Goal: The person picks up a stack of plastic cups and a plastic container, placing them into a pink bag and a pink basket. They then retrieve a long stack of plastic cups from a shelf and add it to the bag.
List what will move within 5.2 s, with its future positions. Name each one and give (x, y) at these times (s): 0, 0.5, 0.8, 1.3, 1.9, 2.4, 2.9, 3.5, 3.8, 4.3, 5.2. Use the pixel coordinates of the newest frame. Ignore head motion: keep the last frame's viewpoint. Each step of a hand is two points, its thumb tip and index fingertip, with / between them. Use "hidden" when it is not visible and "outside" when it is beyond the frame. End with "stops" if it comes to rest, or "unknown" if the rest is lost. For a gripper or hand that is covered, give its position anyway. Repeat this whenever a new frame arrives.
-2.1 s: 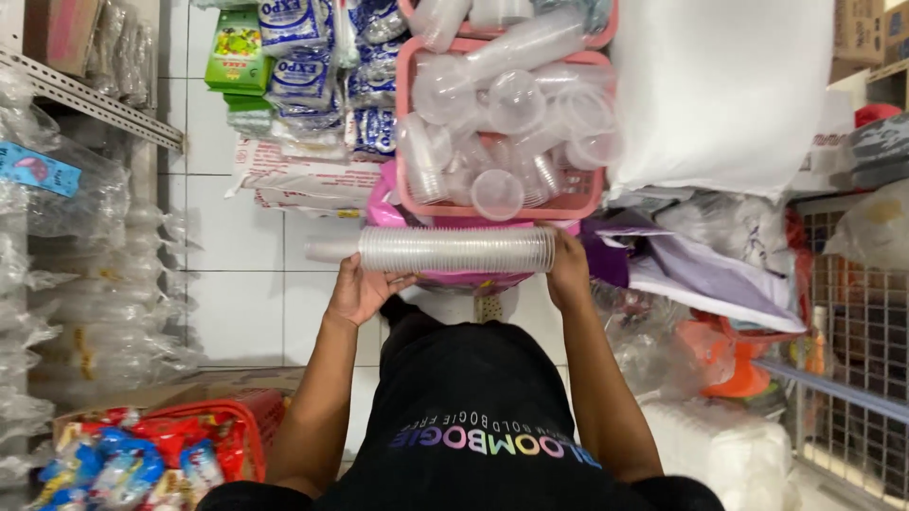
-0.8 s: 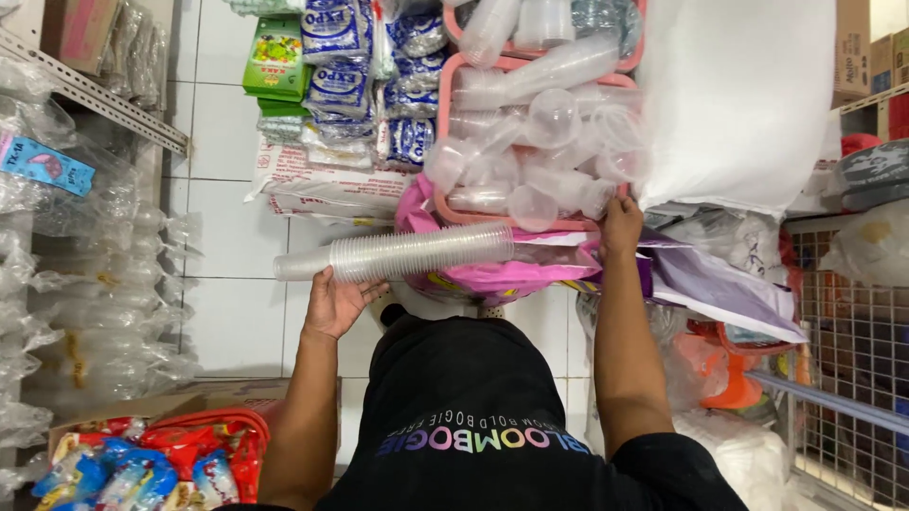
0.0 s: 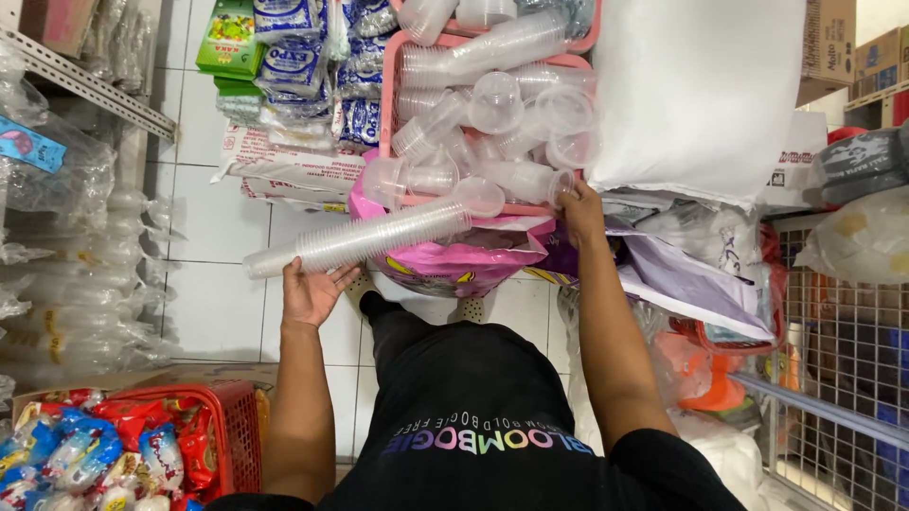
long stack of clear plastic cups: (361, 238) (368, 219) (358, 192) (409, 168) (388, 207) (407, 246) (509, 333) (622, 373) (646, 369) (650, 373) (612, 419)
short stack of clear plastic cups: (564, 189) (531, 227) (500, 228) (525, 247) (529, 240) (498, 248) hidden hidden hidden hidden hidden
crumpled clear plastic bag: hidden hidden hidden hidden hidden hidden (479, 227) (499, 239) (506, 228) (612, 253) (508, 239)
left hand: (297, 257)/(327, 240) (299, 221)/(336, 210) (301, 177)/(343, 180) (357, 127)/(391, 150) (313, 194)/(359, 194) (332, 249)/(372, 236) (414, 293)/(455, 282) (460, 249)/(457, 244) (454, 221)/(454, 217) (412, 172)/(409, 178) (437, 258)/(433, 256)
right hand: (560, 198)/(558, 183) (553, 222)/(548, 212) (513, 230)/(512, 214) (531, 254)/(527, 251) (537, 243)/(529, 230) (508, 248)/(503, 236) (520, 260)/(480, 268) (619, 303)/(580, 270) (652, 299)/(611, 268) (666, 299)/(608, 276) (628, 342)/(588, 318)

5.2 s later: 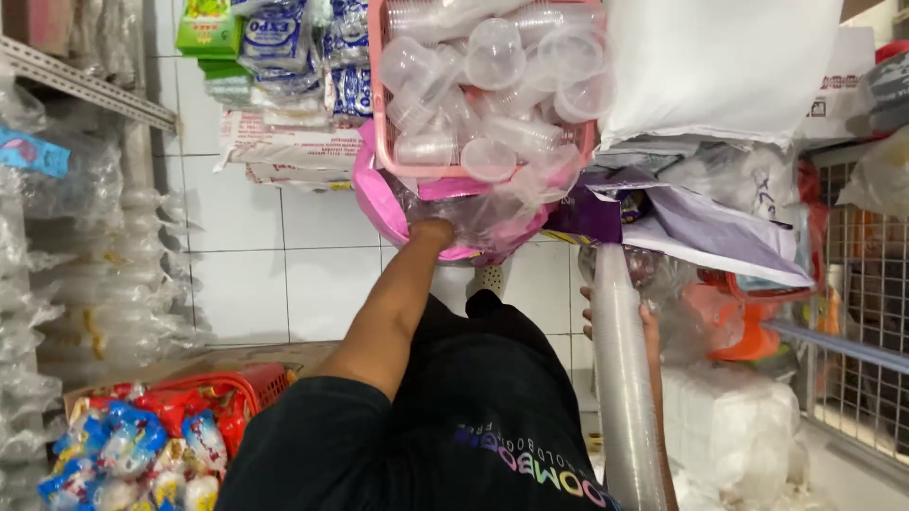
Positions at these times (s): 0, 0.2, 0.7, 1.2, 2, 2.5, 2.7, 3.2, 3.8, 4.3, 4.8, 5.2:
long stack of clear plastic cups: (625, 383) (597, 390) (536, 412) (540, 416) (593, 423) (664, 444) (681, 461) (729, 481) (711, 510) outside (705, 508) (675, 486)
crumpled clear plastic bag: (514, 202) (537, 178) stops
long clear plastic sleeve with purple print: hidden hidden (412, 185) (320, 200) (485, 400) (524, 331) (549, 349) (635, 333) (620, 361) (634, 340) (621, 308) (623, 321)
left hand: (445, 227)/(441, 226) (448, 205)/(445, 204) (405, 192)/(406, 187) (296, 187)/(304, 185) (479, 497)/(495, 467) (464, 277)/(436, 236) (507, 261)/(541, 236) (582, 249)/(622, 227) (595, 273)/(603, 263) (637, 289)/(638, 263) (638, 273)/(618, 273) (639, 315)/(625, 269)
right hand: (642, 304)/(601, 282) (618, 317)/(579, 296) (571, 337)/(538, 312) (568, 342)/(535, 310) (558, 368)/(489, 341) (635, 382)/(549, 345) (674, 399)/(583, 352) (769, 429)/(672, 364) (785, 446)/(700, 364) (737, 465)/(644, 391) (717, 435)/(661, 382) (675, 403)/(626, 361)

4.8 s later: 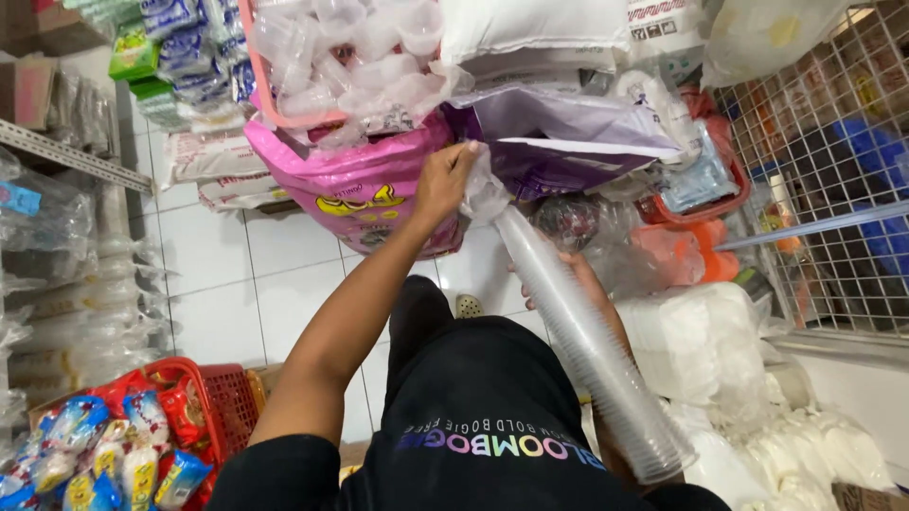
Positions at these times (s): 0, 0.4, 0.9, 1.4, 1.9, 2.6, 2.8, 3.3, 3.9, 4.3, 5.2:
long stack of clear plastic cups: (589, 338) (571, 338) (562, 327) (568, 325) (556, 322) (571, 334) (574, 336) (570, 330) (577, 318) (585, 339) (557, 286)
long clear plastic sleeve with purple print: (483, 187) (481, 192) (467, 216) (510, 206) (509, 196) (530, 204) (555, 207) (554, 204) (573, 210) (564, 238) (518, 182)
left hand: (477, 144)/(474, 161) (480, 172)/(473, 151) (496, 236)/(489, 222) (502, 256)/(499, 250) (494, 258)/(490, 259) (533, 260)/(529, 248) (531, 263)/(536, 246) (544, 249)/(550, 241) (545, 247)/(550, 240) (531, 263)/(535, 259) (513, 240)/(516, 222)
right hand: (566, 252)/(530, 240) (540, 250)/(506, 239) (529, 244)/(500, 248) (553, 245)/(515, 244) (535, 241)/(520, 225) (539, 265)/(567, 236) (551, 264)/(579, 238) (582, 243)/(576, 243) (598, 244)/(600, 243) (579, 268)/(591, 273) (563, 224)/(535, 227)

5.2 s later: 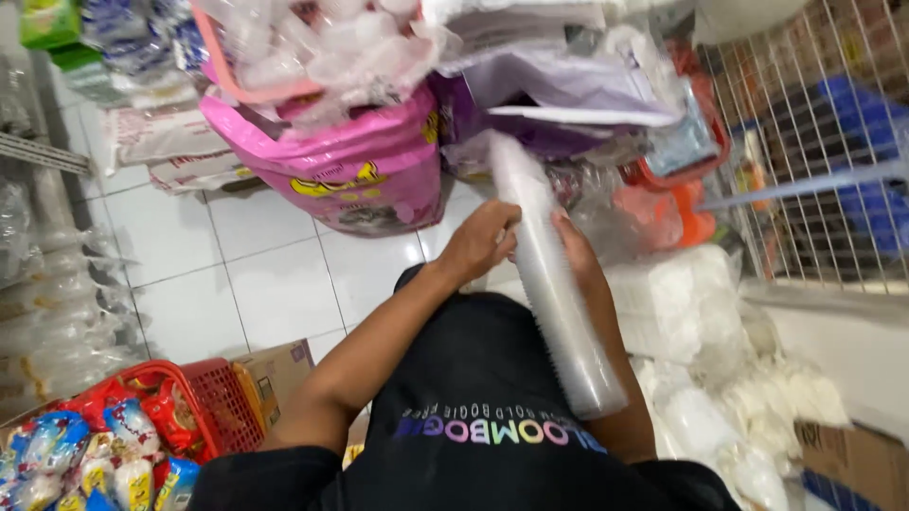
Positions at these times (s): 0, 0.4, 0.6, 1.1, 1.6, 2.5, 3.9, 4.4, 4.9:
long stack of clear plastic cups: (557, 277) (517, 251) (501, 259) (471, 299) (480, 278) (511, 249) (651, 156) (653, 139) (631, 145)
long clear plastic sleeve with purple print: (514, 170) (489, 135) (477, 140) (459, 160) (472, 132) (552, 88) (655, 6) stops
left hand: (513, 234)/(516, 216) (471, 232)/(473, 211) (458, 222)/(450, 189) (464, 207)/(469, 202) (447, 245)/(459, 237) (491, 205)/(490, 175) (612, 143)/(623, 129) (603, 160)/(614, 144) (623, 134)/(625, 96)
right hand: (562, 213)/(532, 215) (537, 181)/(512, 175) (507, 189)/(506, 168) (460, 250)/(498, 204) (495, 242)/(504, 217) (496, 206)/(557, 174) (665, 140)/(641, 121) (677, 124)/(652, 109) (630, 129)/(646, 96)

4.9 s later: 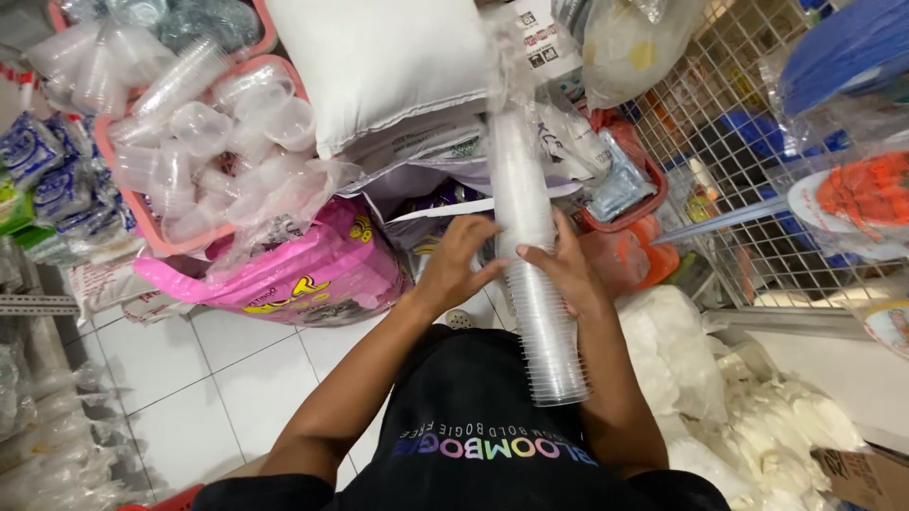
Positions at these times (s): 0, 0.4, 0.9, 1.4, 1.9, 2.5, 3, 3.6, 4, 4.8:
long stack of clear plastic cups: (531, 255) (519, 254) (520, 262) (526, 225) (486, 255) (428, 322) (400, 366) (445, 356) (451, 306) (391, 330)
long clear plastic sleeve with purple print: (516, 135) (494, 148) (494, 164) (531, 158) (476, 171) (387, 240) (357, 282) (393, 295) (403, 263) (347, 310)
left hand: (507, 264)/(499, 231) (516, 258)/(525, 246) (501, 279)/(505, 268) (491, 293)/(492, 279) (453, 282)/(455, 262) (418, 385)/(422, 374) (381, 407)/(381, 398) (450, 413)/(437, 387) (460, 357)/(459, 347) (459, 391)/(451, 383)
right hand: (521, 248)/(540, 203) (535, 260)/(530, 217) (550, 248)/(504, 267) (514, 285)/(522, 253) (463, 323)/(506, 240) (438, 376)/(437, 318) (435, 417)/(409, 380) (458, 416)/(468, 342) (492, 350)/(487, 302) (468, 382)/(428, 316)

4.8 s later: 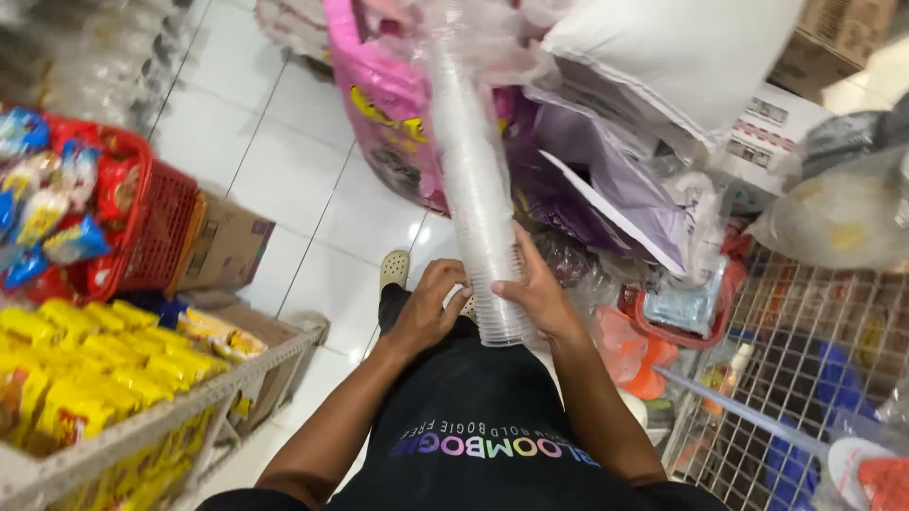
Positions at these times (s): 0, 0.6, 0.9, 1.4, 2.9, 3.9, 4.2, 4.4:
long stack of clear plastic cups: (477, 199) (317, 127) (289, 152) (332, 186) (322, 90) (306, 63) (299, 82) (302, 104)
long clear plastic sleeve with purple print: (466, 149) (289, 99) (263, 116) (329, 187) (314, 101) (295, 79) (289, 94) (301, 110)
left hand: (468, 292)/(470, 282) (358, 234)/(362, 217) (305, 202)/(308, 197) (302, 164)/(301, 168) (285, 79)/(292, 90) (257, 47)/(265, 53) (258, 76)/(264, 77) (266, 97)/(271, 97)
right hand: (492, 291)/(506, 222) (375, 255)/(404, 166) (324, 204)/(337, 166) (343, 186)/(349, 161) (352, 113)/(364, 76) (369, 69)/(371, 36) (354, 84)/(350, 51) (347, 107)/(349, 80)

